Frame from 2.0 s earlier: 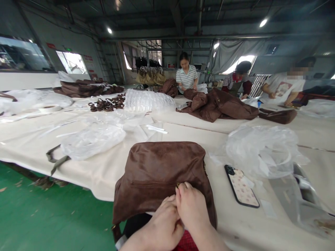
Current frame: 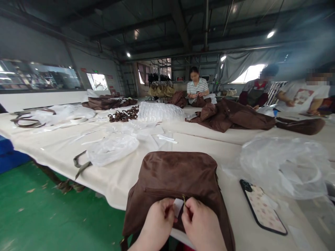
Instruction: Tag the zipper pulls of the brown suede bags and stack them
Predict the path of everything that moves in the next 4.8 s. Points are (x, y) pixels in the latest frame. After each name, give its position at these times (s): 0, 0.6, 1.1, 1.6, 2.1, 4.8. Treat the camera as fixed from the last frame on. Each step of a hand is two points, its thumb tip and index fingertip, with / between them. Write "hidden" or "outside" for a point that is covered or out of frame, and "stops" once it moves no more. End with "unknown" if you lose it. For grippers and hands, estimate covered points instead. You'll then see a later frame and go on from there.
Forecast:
small white paper wrap: (178, 206) (179, 201) (179, 200) (179, 198) (179, 199) (180, 201)
left hand: (174, 207)/(181, 212) (183, 202)/(186, 209) (180, 201)/(185, 202) (179, 201)/(185, 198) (179, 203)/(184, 196) (179, 204)/(180, 204)
right hand: (191, 209)/(188, 214) (187, 212)/(183, 214) (182, 197)/(182, 206) (187, 196)/(185, 207) (183, 196)/(184, 212) (271, 239)/(268, 238)

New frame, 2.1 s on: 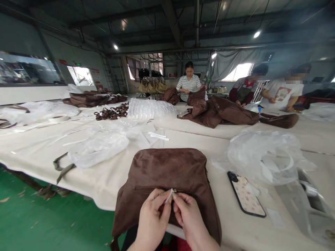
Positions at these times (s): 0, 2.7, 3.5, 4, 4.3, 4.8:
small white paper wrap: (170, 195) (170, 197) (172, 199) (172, 204) stops
left hand: (169, 199)/(175, 192) (169, 200)/(171, 199) (169, 201)/(173, 203) (169, 210)/(174, 211) (170, 213)/(175, 207) (169, 209)/(171, 203)
right hand: (173, 192)/(174, 206) (252, 222)/(250, 222) (174, 203)/(172, 209) (168, 205)/(171, 218) (173, 206)/(171, 210) (173, 203)/(170, 213)

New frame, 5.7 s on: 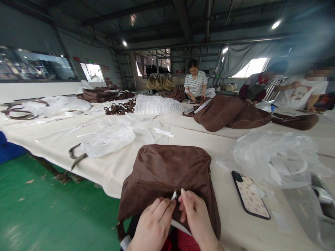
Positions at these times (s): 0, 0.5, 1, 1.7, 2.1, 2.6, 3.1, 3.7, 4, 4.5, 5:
brown suede bag: (172, 183) (171, 184) (171, 183) (172, 180) (169, 180) (171, 182) (172, 183) (173, 181) (174, 180) (178, 167) (186, 165)
small white paper wrap: (174, 196) (174, 199) (178, 194) hidden hidden hidden hidden (202, 163) stops
left hand: (171, 214)/(176, 203) (173, 202)/(175, 196) (173, 193)/(175, 200) (182, 186)/(185, 185) (184, 183)/(184, 178) (153, 160)/(152, 151) (155, 161)/(154, 151) (121, 185)/(124, 186) (128, 208)/(131, 207) (148, 195)/(150, 215) (168, 188)/(162, 164)
right hand: (182, 191)/(178, 204) (177, 195)/(173, 204) (178, 196)/(176, 207) (192, 186)/(193, 193) (193, 199)/(192, 205) (183, 191)/(178, 190) (188, 187)/(188, 192) (188, 230)/(183, 201) (191, 221)/(187, 197) (209, 184)/(205, 177) (161, 219)/(161, 200)

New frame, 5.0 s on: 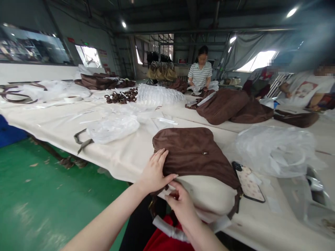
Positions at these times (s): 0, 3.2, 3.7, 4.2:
long white paper sleeve: hidden (281, 162) (303, 161) hidden
long white paper sleeve: hidden (263, 166) (260, 182) (246, 197)
right hand: (167, 199)/(167, 184) (286, 173)/(283, 175) (312, 183)/(306, 177) (187, 236)/(180, 227)

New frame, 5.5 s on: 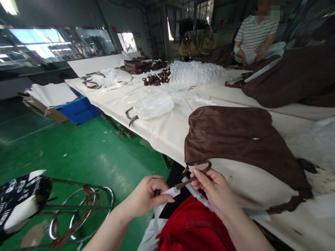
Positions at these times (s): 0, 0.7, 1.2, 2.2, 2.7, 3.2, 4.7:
brown suede bag: (238, 142) (241, 139) (243, 139) (245, 140) (246, 140) (246, 138) (238, 139)
long white paper sleeve: (163, 202) (162, 202) (161, 205) (159, 203) (162, 211) (172, 207) (184, 198)
left hand: (175, 199)/(167, 203) (177, 194)/(166, 197) (179, 198)/(167, 200) (184, 187)/(174, 192) (187, 181)/(177, 189) (187, 183)/(180, 191) (195, 166)/(196, 175)
right hand: (195, 172)/(192, 172) (199, 171)/(195, 172) (201, 173)/(195, 174) (193, 168)/(191, 173) (193, 168)/(193, 175) (200, 172)/(199, 161) (200, 166)/(199, 174)

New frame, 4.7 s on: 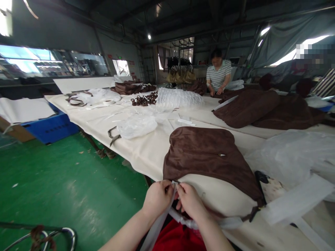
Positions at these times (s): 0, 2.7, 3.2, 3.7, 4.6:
long white paper sleeve: (159, 223) hidden hidden (145, 223) (136, 230)

